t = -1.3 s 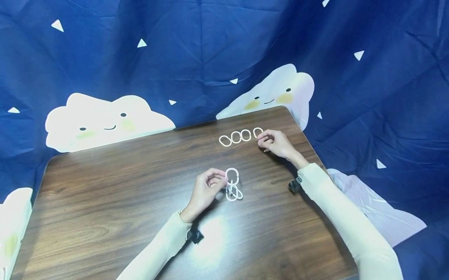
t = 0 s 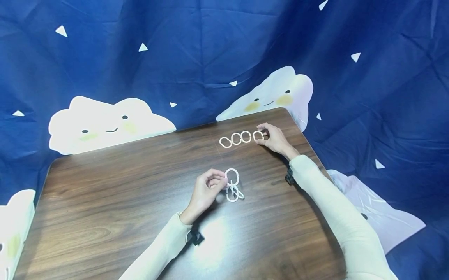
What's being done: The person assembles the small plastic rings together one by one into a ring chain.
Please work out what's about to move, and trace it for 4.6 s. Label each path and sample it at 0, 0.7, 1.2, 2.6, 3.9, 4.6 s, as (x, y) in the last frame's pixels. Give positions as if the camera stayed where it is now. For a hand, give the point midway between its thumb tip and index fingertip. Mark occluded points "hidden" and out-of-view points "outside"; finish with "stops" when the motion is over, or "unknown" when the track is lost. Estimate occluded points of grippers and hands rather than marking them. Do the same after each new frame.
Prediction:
small pale plastic ring: (258, 137) (260, 148) (257, 152) (247, 161) (240, 173) (237, 176)
right hand: (262, 134) (263, 143) (266, 146) (257, 157) (250, 167) (246, 171)

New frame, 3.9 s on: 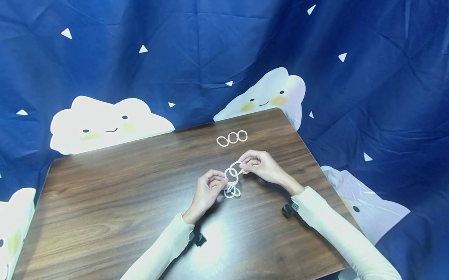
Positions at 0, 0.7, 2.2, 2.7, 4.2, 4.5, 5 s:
right hand: (246, 164) (242, 167) (242, 163) (240, 166) (244, 146) (249, 143) (251, 139)

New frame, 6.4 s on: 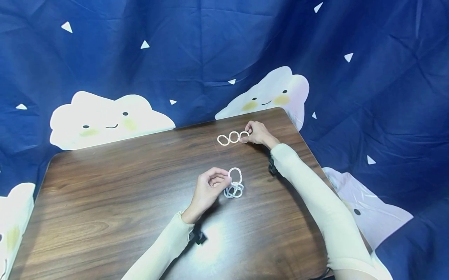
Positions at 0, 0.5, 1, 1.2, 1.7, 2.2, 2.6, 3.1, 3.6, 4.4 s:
small pale plastic ring: (244, 137) (245, 138) (245, 143) (246, 145) (246, 147) (245, 151) (242, 155) (241, 156) (238, 160) (235, 167)

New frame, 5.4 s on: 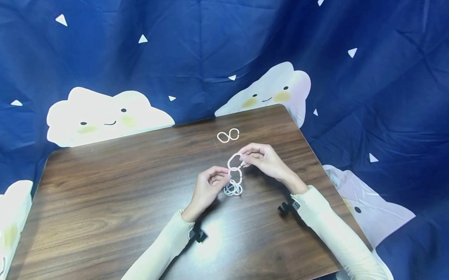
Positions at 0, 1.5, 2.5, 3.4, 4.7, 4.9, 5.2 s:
small pale plastic ring: (235, 162) (232, 168) (227, 162) (224, 162) (225, 165) stops
left hand: (235, 174) (231, 167) (227, 164) (225, 164) (226, 167) stops
right hand: (245, 156) (238, 161) (242, 148) (244, 138) (238, 136) stops

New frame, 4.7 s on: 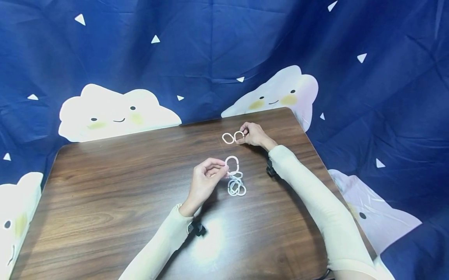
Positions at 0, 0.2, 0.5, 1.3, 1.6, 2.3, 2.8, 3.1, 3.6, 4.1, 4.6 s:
small pale plastic ring: (239, 137) (241, 137) (242, 136) (241, 139) (244, 140) (243, 138) (241, 142) (240, 144) (241, 145) (237, 153) (233, 158)
right hand: (244, 137) (245, 137) (244, 136) (247, 133) (250, 134) (251, 135) (250, 137) (251, 140) (251, 141) (247, 149) (244, 154)

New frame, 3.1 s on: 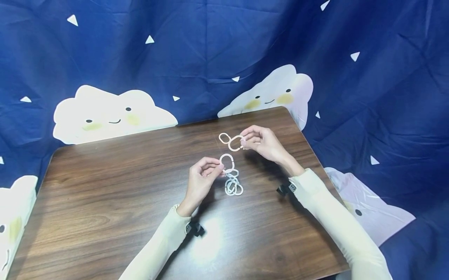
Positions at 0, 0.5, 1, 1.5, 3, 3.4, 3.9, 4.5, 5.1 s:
small pale plastic ring: (236, 143) (236, 144) (232, 152) (228, 158) (229, 154) (228, 149) (225, 150) (223, 151) (221, 153)
left hand: (227, 165) (227, 165) (228, 165) (227, 165) (227, 165) (227, 163) (223, 159) (218, 153) (220, 153)
right hand: (247, 140) (247, 141) (243, 148) (240, 153) (241, 149) (239, 142) (235, 142) (232, 143) (229, 147)

